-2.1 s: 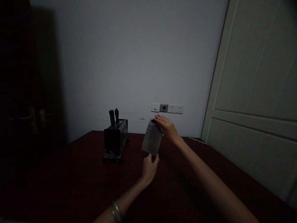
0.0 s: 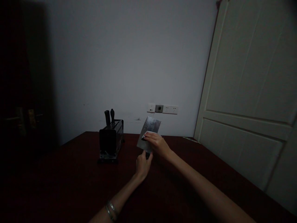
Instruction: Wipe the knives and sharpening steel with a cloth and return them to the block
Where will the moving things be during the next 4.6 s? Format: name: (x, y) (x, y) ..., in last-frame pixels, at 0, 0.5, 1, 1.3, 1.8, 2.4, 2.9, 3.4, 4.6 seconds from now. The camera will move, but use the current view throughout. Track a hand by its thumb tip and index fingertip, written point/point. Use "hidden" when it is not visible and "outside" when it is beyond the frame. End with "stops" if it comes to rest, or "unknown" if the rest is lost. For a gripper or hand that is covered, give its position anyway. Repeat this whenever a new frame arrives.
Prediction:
black and white cloth: (147, 136) (149, 132) (149, 133) (151, 130) (150, 140) (151, 137) (147, 147) (147, 141) (134, 142)
left hand: (151, 153)/(150, 154) (150, 152)/(148, 154) (150, 152)/(148, 154) (150, 151)/(149, 154) (150, 152)/(149, 154) (150, 151)/(148, 154) (149, 153)/(149, 153) (149, 152)/(148, 154) (145, 153)/(144, 154)
right hand: (149, 141)/(143, 138) (150, 139)/(144, 136) (150, 140)/(145, 136) (154, 136)/(148, 134) (153, 146)/(148, 144) (154, 142)/(149, 140) (150, 151)/(145, 149) (149, 145)/(145, 143) (136, 144)/(132, 143)

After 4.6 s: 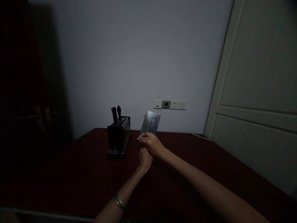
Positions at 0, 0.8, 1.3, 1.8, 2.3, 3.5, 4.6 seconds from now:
black and white cloth: (141, 138) (151, 117) (149, 124) (145, 133) (152, 129) (159, 117) (153, 132)
right hand: (142, 139)/(138, 139) (151, 120)/(147, 118) (151, 128)/(146, 126) (146, 137)/(141, 135) (155, 132)/(150, 129) (161, 118)/(156, 117) (156, 137)/(151, 133)

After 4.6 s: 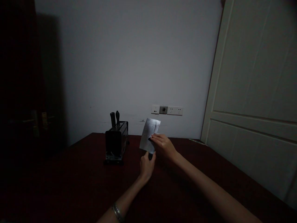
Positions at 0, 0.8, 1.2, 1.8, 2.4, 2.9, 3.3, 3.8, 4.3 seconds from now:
black and white cloth: (152, 138) (151, 140) (145, 145) (150, 136) (150, 146) (151, 142) (154, 135) (157, 145) (157, 146)
right hand: (155, 142)/(150, 139) (153, 145)/(149, 144) (146, 148)/(142, 146) (151, 144)/(147, 142) (152, 150)/(149, 149) (153, 148)/(149, 147) (158, 138)/(152, 138) (161, 149)/(156, 149) (159, 150)/(156, 152)

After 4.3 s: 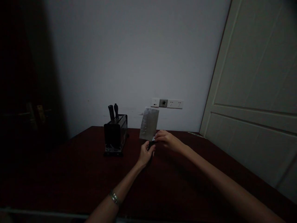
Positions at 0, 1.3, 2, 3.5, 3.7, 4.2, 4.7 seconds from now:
steel cleaver with black handle: (149, 128) (150, 128) (145, 130) (151, 128) (155, 129) (151, 128) (156, 130)
black and white cloth: (155, 139) (149, 139) (166, 147) stops
left hand: (156, 145)/(153, 148) (155, 146)/(152, 149) (154, 142)/(152, 146) (151, 142)/(151, 144) (153, 143)/(153, 147) (150, 141)/(148, 141) (151, 143)/(147, 141)
right hand: (157, 143)/(154, 144) (151, 141)/(147, 142) (166, 143)/(166, 142) (166, 145)/(165, 144) (166, 144)/(166, 143) stops

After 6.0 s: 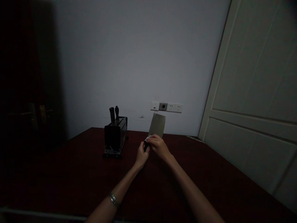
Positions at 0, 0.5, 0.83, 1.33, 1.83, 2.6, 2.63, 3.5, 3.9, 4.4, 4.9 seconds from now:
steel cleaver with black handle: hidden (155, 130) (154, 130) (153, 131) (149, 129) (154, 130) (154, 130) (155, 131) (155, 131) (152, 125) (156, 125)
black and white cloth: (148, 140) (149, 140) (149, 140) (146, 139) (150, 140) (149, 136) (150, 135) (161, 159) (161, 157) (168, 163) (168, 163)
right hand: (150, 143)/(145, 143) (150, 144)/(145, 142) (150, 143)/(145, 142) (146, 144)/(143, 144) (148, 142)/(144, 141) (150, 136)/(146, 135) (153, 134)/(148, 133) (161, 160)/(156, 160) (157, 161)/(156, 155) (153, 155)/(153, 153) (151, 151)/(151, 150)

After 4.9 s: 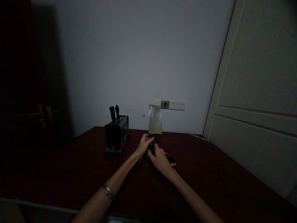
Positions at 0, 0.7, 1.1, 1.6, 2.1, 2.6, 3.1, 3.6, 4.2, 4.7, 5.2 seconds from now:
steel cleaver with black handle: (155, 123) (154, 127) (149, 131) (140, 122) (133, 92) (125, 93) (118, 101) (119, 102) (119, 103) (119, 108) (119, 112)
left hand: (154, 137)/(152, 137) (152, 139)/(159, 131) (149, 137)/(155, 133) (142, 116)/(145, 110) (131, 78)/(134, 72) (125, 79)/(127, 77) (120, 87)/(124, 85) (121, 88)/(124, 87) (121, 90)/(125, 89) (120, 97)/(123, 94) (120, 104)/(122, 103)
right hand: (149, 150)/(150, 149) (155, 138)/(154, 144) (149, 138)/(148, 145) (169, 113)/(156, 128) (150, 141)/(146, 150) (147, 149)/(145, 158) stops

